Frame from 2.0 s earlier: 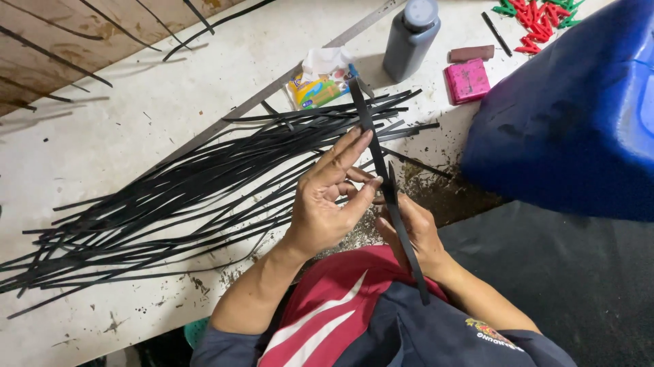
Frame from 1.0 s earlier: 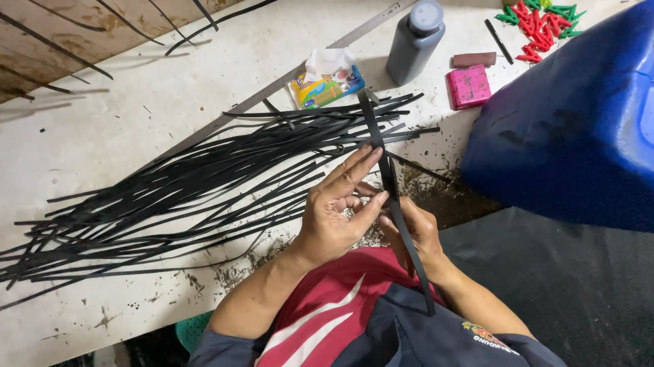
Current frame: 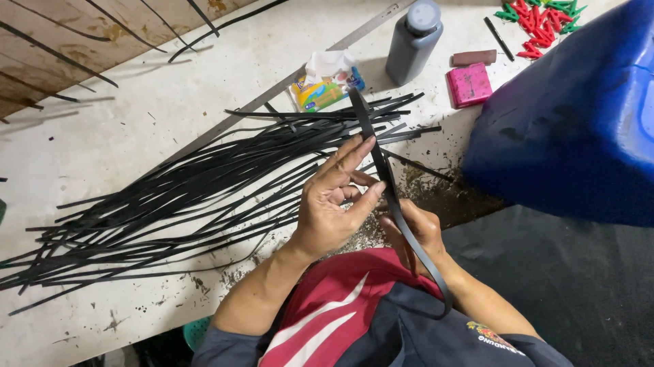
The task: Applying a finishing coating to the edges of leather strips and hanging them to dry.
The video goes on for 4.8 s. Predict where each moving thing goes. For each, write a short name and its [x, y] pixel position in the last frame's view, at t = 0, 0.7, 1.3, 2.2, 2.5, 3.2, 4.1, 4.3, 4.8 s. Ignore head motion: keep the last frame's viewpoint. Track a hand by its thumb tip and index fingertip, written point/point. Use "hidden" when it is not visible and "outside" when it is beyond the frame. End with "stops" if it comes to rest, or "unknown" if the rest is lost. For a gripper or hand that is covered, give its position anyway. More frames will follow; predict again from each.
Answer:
black leather strip: [386, 181] [388, 190] [386, 186] [386, 191] [385, 193] [388, 195] [384, 180] [384, 182] [386, 186]

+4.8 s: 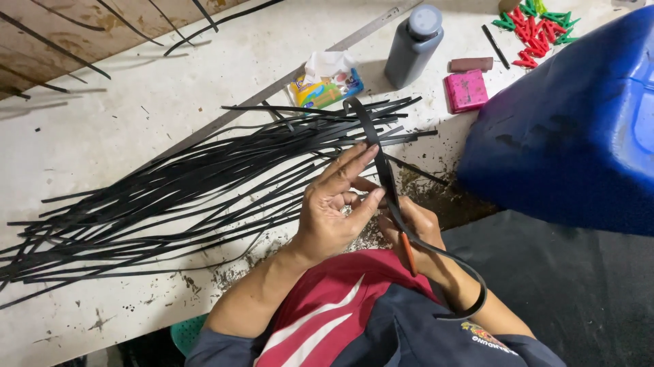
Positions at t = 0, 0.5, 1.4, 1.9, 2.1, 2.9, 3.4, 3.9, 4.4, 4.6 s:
black leather strip: [388, 189] [383, 183] [384, 183] [386, 189] [380, 177] [383, 186] [378, 178] [377, 181] [381, 188] [380, 189]
left hand: [376, 194]/[371, 152] [371, 186]/[365, 143] [371, 191]/[367, 152] [377, 197]/[372, 153] [366, 178]/[355, 129] [375, 194]/[370, 148] [365, 178]/[357, 130] [365, 183]/[360, 136] [370, 193]/[368, 146] [371, 192]/[368, 146]

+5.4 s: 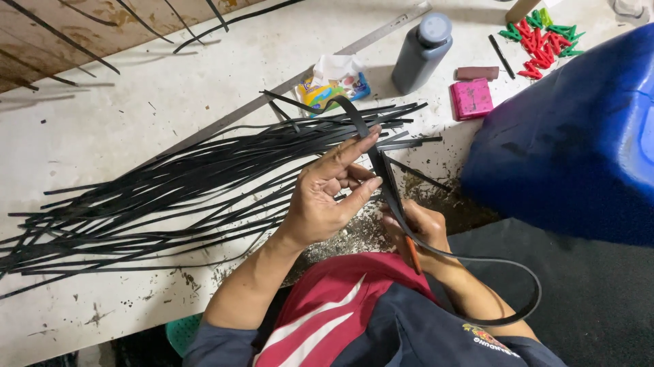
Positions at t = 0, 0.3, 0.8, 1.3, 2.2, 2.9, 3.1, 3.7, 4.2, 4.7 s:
black leather strip: [385, 183] [381, 184] [381, 187] [380, 186] [380, 186] [378, 186] [378, 186] [382, 182] [404, 184] [389, 187]
orange-handled scissors: [404, 220] [403, 218] [397, 224] [399, 224] [398, 225] [397, 225] [397, 223] [379, 158] [387, 194] [387, 194]
left hand: [377, 185]/[376, 137] [369, 178]/[363, 130] [370, 181]/[363, 135] [369, 182]/[362, 137] [369, 182]/[362, 137] [366, 184]/[359, 139] [367, 184]/[359, 138] [366, 174]/[355, 146] [382, 180]/[373, 154] [347, 171]/[341, 151]
right hand: [383, 216]/[382, 214] [384, 223]/[383, 211] [382, 224]/[386, 227] [380, 223]/[384, 224] [379, 224]/[383, 221] [383, 219]/[386, 207] [384, 217]/[387, 207] [384, 177]/[385, 155] [404, 160]/[379, 156] [406, 197]/[400, 192]

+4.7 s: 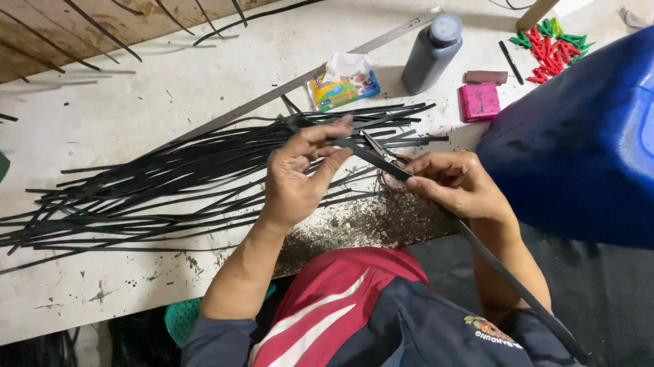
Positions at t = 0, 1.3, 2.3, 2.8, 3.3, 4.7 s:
black leather strip: [393, 171] [395, 168] [375, 165] [385, 167] [399, 176] [574, 185]
left hand: [354, 151]/[349, 131] [352, 149]/[349, 137] [322, 140]/[302, 124] [367, 158]/[350, 119] [399, 177]/[392, 138] [501, 133]/[511, 141]
right hand: [410, 184]/[404, 180] [401, 183]/[402, 169] [421, 186]/[415, 182] [405, 187]/[402, 170] [418, 198]/[417, 179] outside/[643, 235]

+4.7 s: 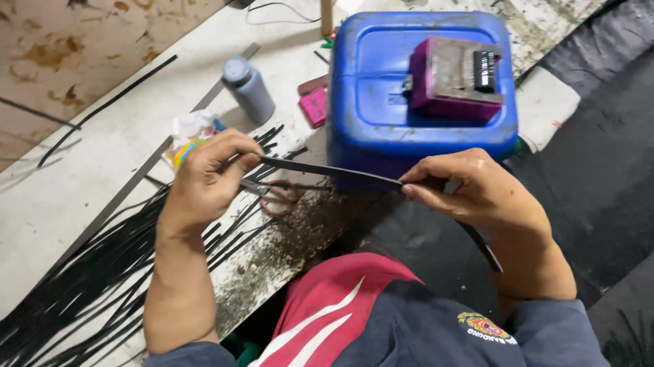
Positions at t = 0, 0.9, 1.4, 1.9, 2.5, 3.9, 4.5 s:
black leather strip: [332, 171] [456, 56] [443, 50] [437, 55] [453, 56] [471, 61] [476, 63]
left hand: [259, 154]/[269, 158] [435, 57]/[436, 50] [420, 49]/[418, 46] [415, 54]/[416, 50] [431, 58]/[432, 53] [453, 73]/[455, 73] [450, 73]/[451, 75]
right hand: [408, 186]/[401, 186] [481, 59]/[481, 55] [472, 49]/[467, 50] [461, 57]/[459, 57] [485, 56]/[483, 55] [481, 58]/[490, 60] [491, 58]/[497, 60]

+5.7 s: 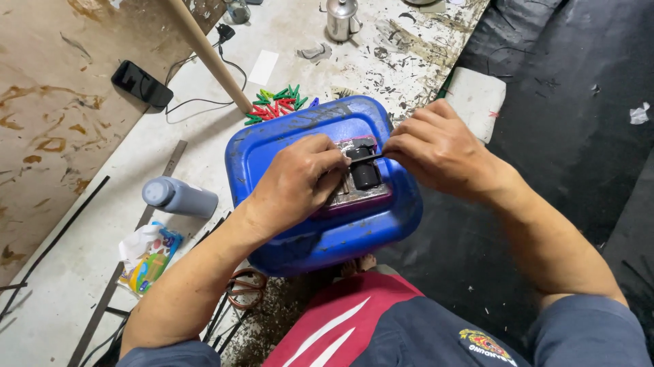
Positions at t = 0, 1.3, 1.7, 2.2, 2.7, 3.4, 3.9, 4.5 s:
right hand: [382, 150]/[391, 148] [372, 156]/[378, 152] [369, 156]/[375, 154] [396, 150]/[401, 147] [386, 152]/[393, 150] stops

